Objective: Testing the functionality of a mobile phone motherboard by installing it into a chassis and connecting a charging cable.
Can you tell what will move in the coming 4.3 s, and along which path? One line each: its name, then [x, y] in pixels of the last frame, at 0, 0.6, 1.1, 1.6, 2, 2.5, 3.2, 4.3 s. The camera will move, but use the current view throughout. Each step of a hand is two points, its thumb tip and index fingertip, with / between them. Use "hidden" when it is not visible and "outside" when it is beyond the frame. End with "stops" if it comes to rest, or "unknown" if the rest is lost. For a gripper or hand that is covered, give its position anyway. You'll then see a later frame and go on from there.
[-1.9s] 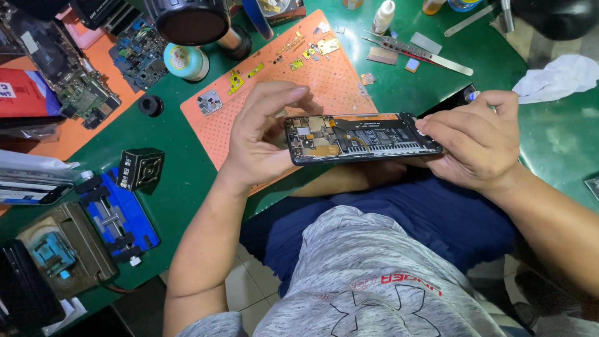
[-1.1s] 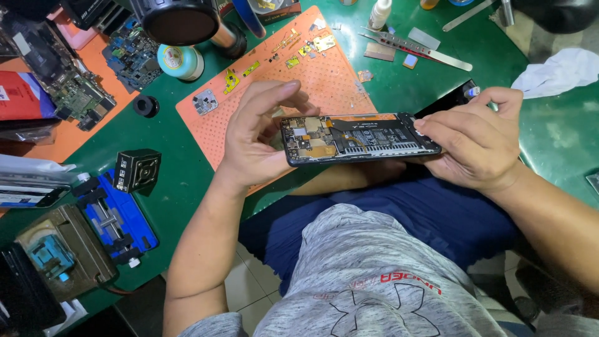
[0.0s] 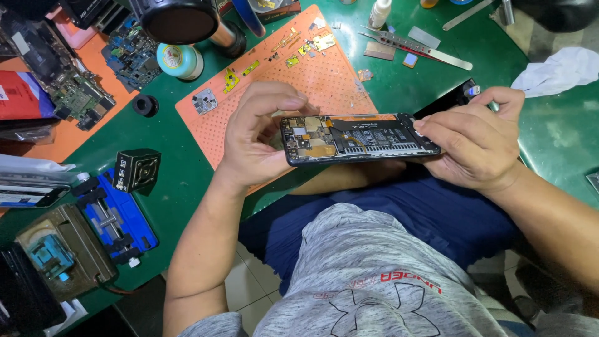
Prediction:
black smartphone with open back: [360, 138] [360, 138] [362, 139] [361, 138] [362, 140] [361, 143] [362, 141] [359, 123]
left hand: [322, 150]/[301, 105] [322, 148]/[303, 106] [317, 148]/[320, 144] [317, 152]/[321, 149] [317, 158]/[322, 151] [314, 158]/[319, 152] [315, 160]/[323, 153] [319, 125]/[307, 112]
right hand: [411, 149]/[419, 126] [411, 146]/[418, 128] [413, 149]/[418, 128] [411, 147]/[418, 129] [412, 148]/[419, 130] [414, 142]/[416, 132] [416, 140]/[419, 129] [407, 131]/[418, 110]

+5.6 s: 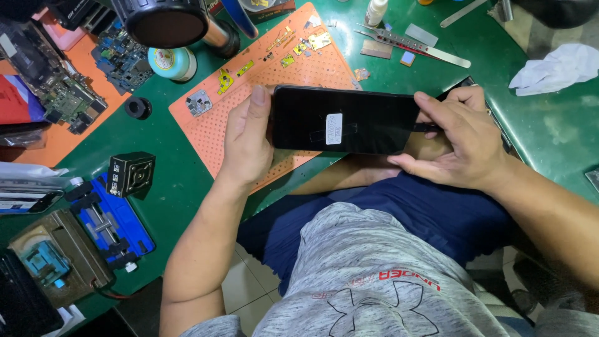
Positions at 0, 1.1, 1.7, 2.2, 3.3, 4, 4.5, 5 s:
black smartphone with open back: [344, 121] [344, 121] [344, 120] [344, 120] [342, 114] [340, 114] [329, 126] [339, 141]
black single-plug charging cable: [426, 127] [425, 127] [425, 127] [425, 127] [427, 120] [437, 123] [468, 103] [478, 111]
left hand: [262, 88]/[303, 102] [252, 89]/[307, 98] [252, 91]/[306, 98] [255, 91]/[306, 99] [304, 112]/[297, 99] [300, 105]/[293, 94] [286, 118]/[279, 105] [299, 132]/[295, 115]
right hand: [390, 156]/[420, 97] [390, 156]/[421, 99] [390, 153]/[420, 98] [390, 152]/[419, 100] [400, 150]/[426, 93] [417, 122]/[422, 113] [462, 88]/[475, 86] [477, 106]/[485, 104]

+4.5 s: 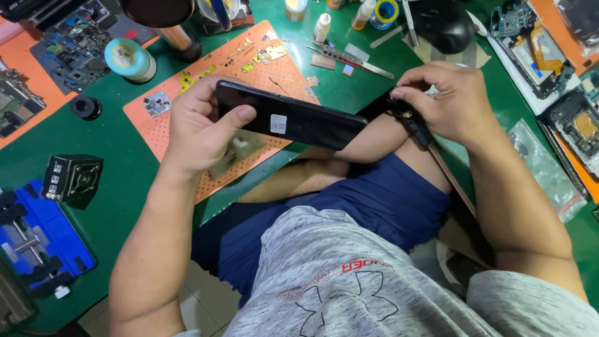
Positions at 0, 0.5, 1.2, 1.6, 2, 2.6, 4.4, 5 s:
black smartphone with open back: [291, 115] [300, 128] [312, 155] [326, 153] [332, 155] [332, 156] [572, 234] outside
left hand: [252, 106]/[246, 96] [264, 121]/[260, 106] [272, 150]/[281, 155] [276, 164]/[294, 175] [283, 170]/[295, 176] [284, 184]/[294, 178] [591, 246]/[574, 195] outside
right hand: [391, 89]/[400, 88] [403, 102]/[408, 101] [405, 107]/[405, 99] [401, 112]/[402, 100] stops

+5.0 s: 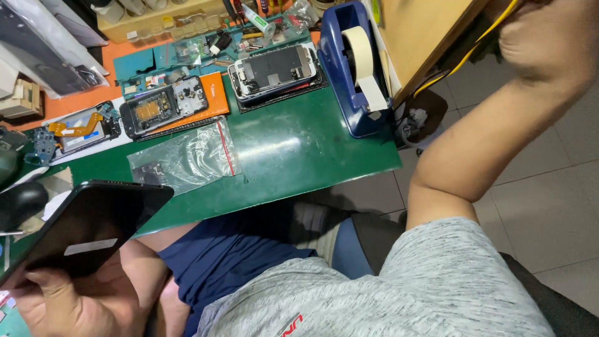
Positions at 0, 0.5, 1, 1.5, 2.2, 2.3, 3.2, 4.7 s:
black smartphone with open back: [89, 229] [88, 230] [67, 253] [49, 270] [94, 247] [98, 244] [129, 233] [132, 164]
braided multi-head charging cable with blue-lit meter: hidden hidden [287, 151] [217, 162] [242, 140] [247, 137] [256, 128] [262, 81]
left hand: [32, 274]/[22, 244] [40, 271]/[28, 237] [22, 297]/[13, 273] [7, 319]/outside [51, 278]/[48, 262] [55, 274]/[51, 259] [82, 251]/[80, 239] [92, 177]/[97, 172]

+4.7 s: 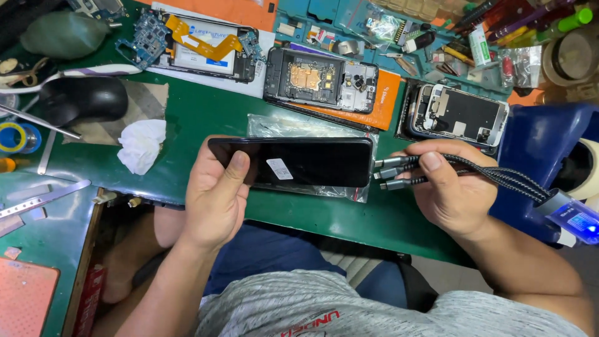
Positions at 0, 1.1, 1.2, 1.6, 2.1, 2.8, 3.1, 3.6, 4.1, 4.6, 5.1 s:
black smartphone with open back: [292, 162] [299, 158] [303, 159] [281, 164] [298, 180] [321, 171] [319, 173] [319, 173] [320, 179] [316, 175] [315, 174]
braided multi-head charging cable with blue-lit meter: [571, 216] [554, 223] [541, 227] hidden hidden [565, 201] [567, 202] [568, 198] [570, 199] [573, 194] [572, 193]
left hand: [242, 155]/[242, 146] [247, 155]/[247, 150] [250, 155]/[248, 144] [254, 164]/[264, 135] [264, 182]/[274, 161] [280, 173]/[276, 161] [280, 172]/[277, 159] [280, 172]/[276, 161] [277, 172]/[271, 166] stops

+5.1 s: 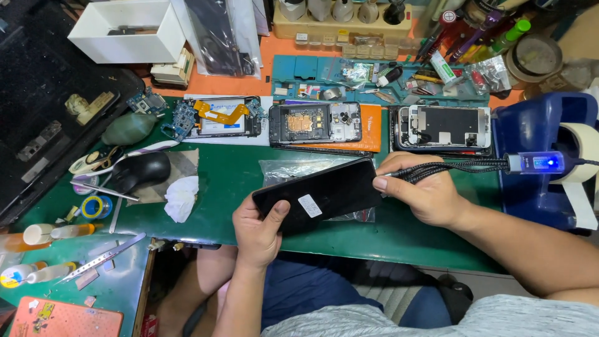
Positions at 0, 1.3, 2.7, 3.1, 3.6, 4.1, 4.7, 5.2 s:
black smartphone with open back: [317, 194] [317, 193] [316, 195] [313, 197] [320, 217] [316, 217] [311, 214] [310, 209]
braided multi-head charging cable with blue-lit meter: [536, 163] [536, 162] [536, 162] [541, 170] [485, 187] [464, 195] [513, 191] [514, 191]
left hand: [284, 199]/[279, 193] [284, 198]/[278, 194] [284, 200]/[278, 191] [284, 203]/[277, 195] [292, 240]/[279, 232] [280, 238]/[260, 207] [301, 226]/[279, 209] [295, 217]/[283, 210]
right hand: [376, 178]/[375, 181] [375, 178]/[372, 180] [375, 180]/[373, 183] [374, 191]/[371, 185] [388, 212]/[384, 199] [387, 211]/[386, 197] [372, 212]/[373, 203] [371, 206]/[371, 198]

